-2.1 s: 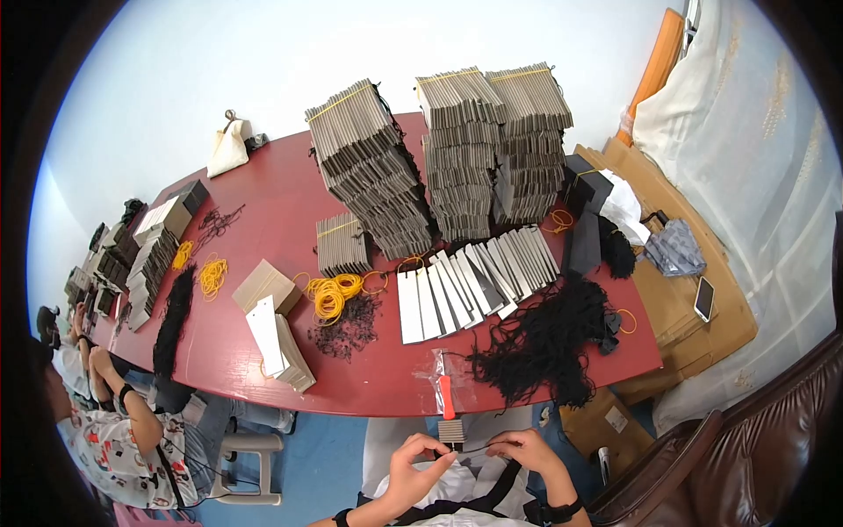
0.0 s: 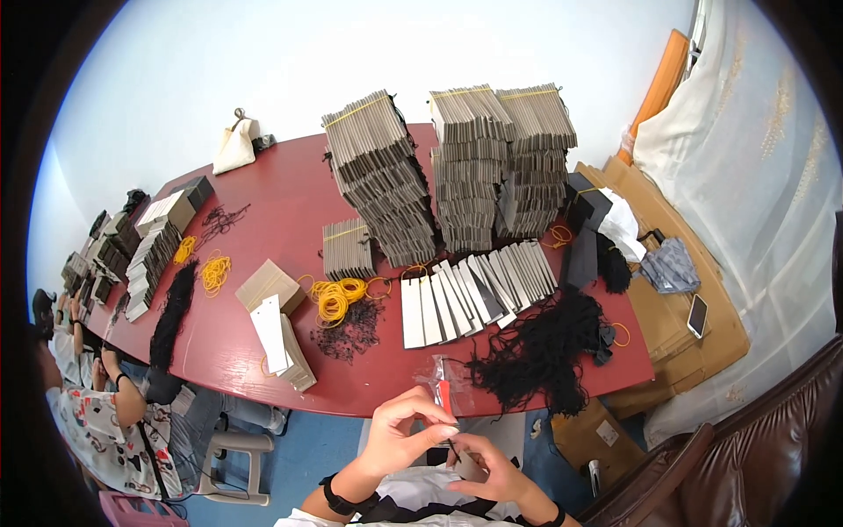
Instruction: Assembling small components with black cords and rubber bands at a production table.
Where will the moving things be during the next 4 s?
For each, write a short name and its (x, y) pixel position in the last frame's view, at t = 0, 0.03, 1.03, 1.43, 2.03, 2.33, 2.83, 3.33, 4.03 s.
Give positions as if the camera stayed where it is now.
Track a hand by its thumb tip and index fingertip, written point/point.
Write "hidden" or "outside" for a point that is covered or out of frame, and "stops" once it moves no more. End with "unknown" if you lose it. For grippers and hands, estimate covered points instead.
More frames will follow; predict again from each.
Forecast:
white tag with black cord: (454, 458) (454, 459) (428, 261) (421, 311) (427, 306) (427, 306) hidden hidden hidden
fanned row of white and gray tags: (479, 289) (479, 289) (479, 289) (479, 289) (470, 287) (471, 286) (467, 289) (481, 282) (496, 281)
left hand: (449, 429)/(448, 417) (450, 430)/(449, 418) (379, 358)/(378, 345) (420, 351)/(407, 317) (434, 344)/(424, 314) (434, 346)/(425, 314) (434, 343)/(419, 310) (464, 339)/(448, 307) (485, 341)/(469, 303)
right hand: (450, 482)/(448, 445) (449, 484)/(446, 444) (422, 264)/(431, 245) (424, 284)/(434, 278) (409, 259)/(413, 250) (435, 296)/(440, 292) (440, 284)/(452, 278) (467, 294)/(484, 280) (498, 281)/(500, 272)

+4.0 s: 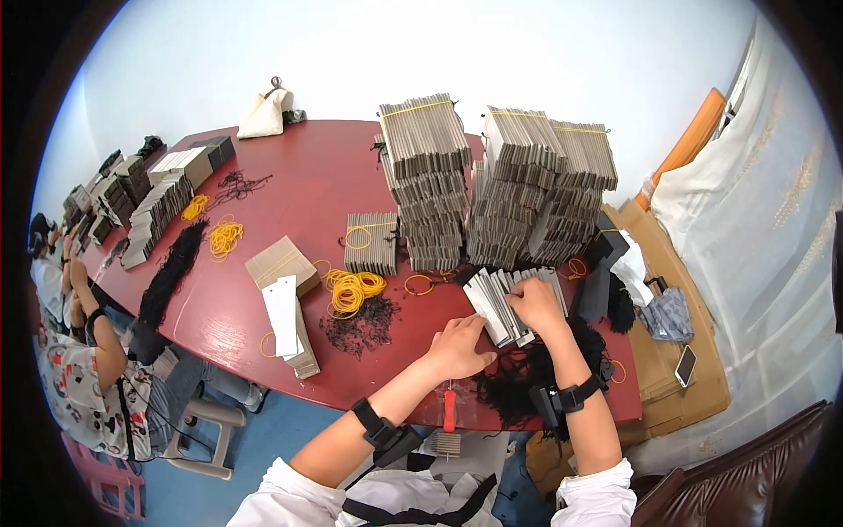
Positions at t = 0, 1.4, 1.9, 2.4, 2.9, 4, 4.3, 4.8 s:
left hand: (493, 357)/(482, 318) (458, 358)/(461, 328) (460, 322)/(460, 301) (425, 294)/(426, 279) (471, 325)/(476, 303) (464, 311)/(469, 288) (444, 304)/(445, 282) (483, 326)/(485, 305)
right hand: (512, 301)/(515, 294) (516, 334)/(523, 313) (515, 341)/(519, 315) (512, 335)/(523, 307) (516, 323)/(527, 300) (516, 327)/(530, 305) (514, 326)/(529, 305) (505, 323)/(520, 302)

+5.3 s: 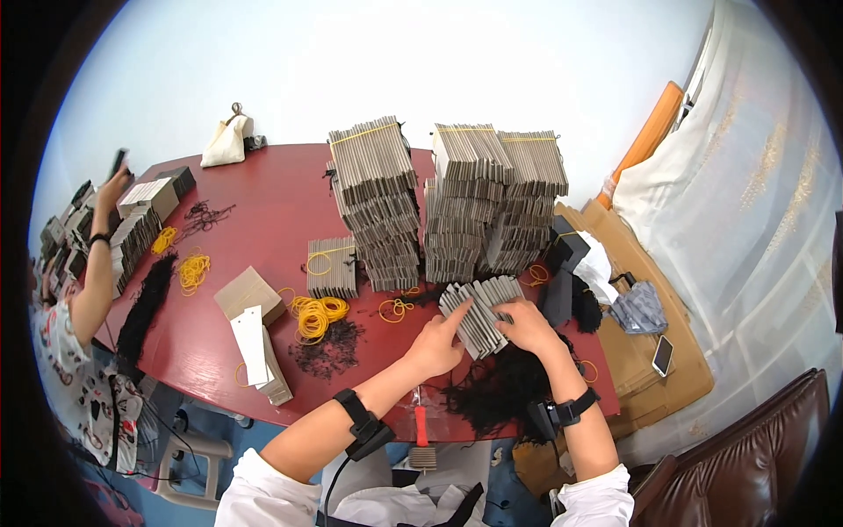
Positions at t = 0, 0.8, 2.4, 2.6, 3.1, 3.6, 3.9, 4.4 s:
right hand: (499, 323)/(495, 307) (503, 318)/(500, 304) (517, 301)/(506, 281) (516, 298)/(510, 283) (515, 296)/(508, 279) (522, 288)/(510, 276) (519, 290)/(507, 273) (520, 283)/(517, 269)

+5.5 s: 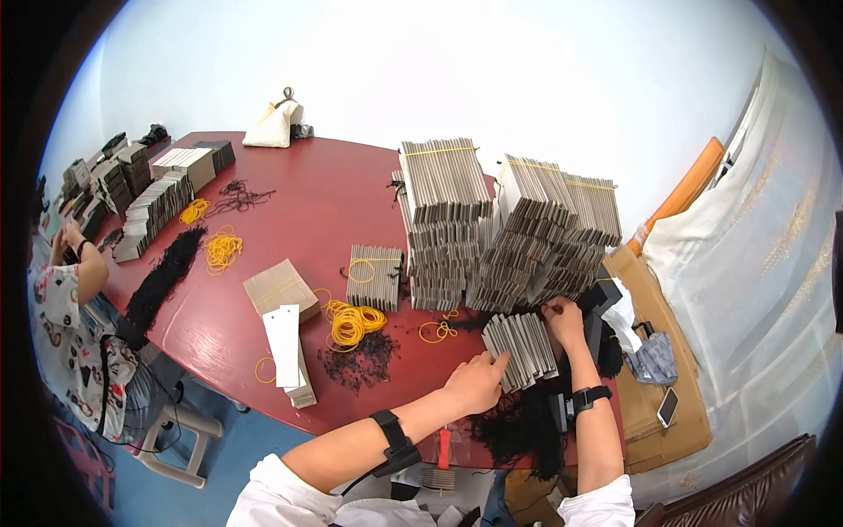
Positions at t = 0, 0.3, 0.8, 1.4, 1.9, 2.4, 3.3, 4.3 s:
left hand: (494, 387)/(505, 351) (495, 387)/(505, 352) (493, 389)/(502, 354) (492, 386)/(517, 351) (488, 387)/(510, 347) (481, 383)/(501, 342) (439, 375)/(453, 343) (378, 364)/(386, 348)
right hand: (545, 308)/(548, 307) (538, 299)/(537, 293) (546, 312)/(540, 305) (537, 334)/(556, 342) (522, 359)/(552, 331) (513, 334)/(553, 312) (501, 367)/(506, 354) (454, 418)/(460, 407)

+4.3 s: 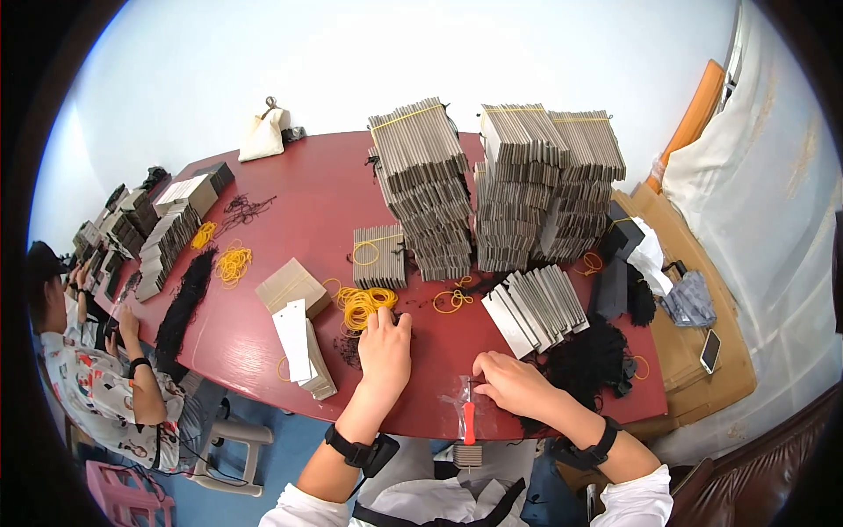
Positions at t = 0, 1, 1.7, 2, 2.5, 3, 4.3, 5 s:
short black cord: hidden (467, 393) (478, 397) (480, 397) (477, 399) (476, 399) (484, 399) (484, 400)
left hand: (397, 344)/(402, 327) (403, 346)/(402, 341) (454, 399)/(451, 390) (463, 410)/(456, 398) (466, 415)/(461, 395) (470, 413)/(469, 403) (470, 419)/(473, 418) (463, 435)/(465, 432)
right hand: (480, 389)/(485, 377) (468, 403)/(466, 392) (481, 406)/(484, 392) (487, 413)/(495, 401) (483, 408)/(485, 401) (483, 410)/(484, 406) (498, 411)/(506, 408) (483, 461)/(480, 454)

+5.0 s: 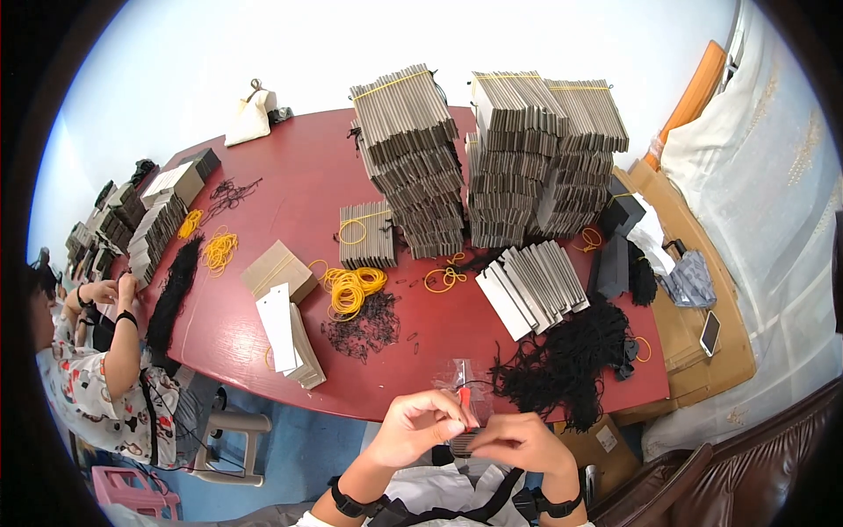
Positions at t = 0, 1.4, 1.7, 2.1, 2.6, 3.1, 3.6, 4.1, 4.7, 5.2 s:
short black cord: (479, 386) (480, 413) (481, 413) (482, 404) (481, 412) (475, 408) (478, 424) (479, 425) (474, 415) (471, 405)
left hand: (457, 425)/(460, 421) (479, 430)/(479, 423) (479, 420)/(475, 420) (479, 418)/(478, 423) (463, 408)/(465, 427) (481, 419)/(483, 410) (477, 430)/(480, 429) (475, 429)/(481, 429) (473, 422)/(477, 416) (469, 408)/(467, 403)
right hand: (480, 450)/(477, 443) (480, 433)/(487, 423) (479, 423)/(486, 418) (488, 417)/(491, 415) (495, 402)/(495, 402) (492, 403)/(494, 404) (489, 423)/(490, 422) (493, 427)/(495, 422) (488, 421)/(491, 410) (486, 410)/(491, 403)

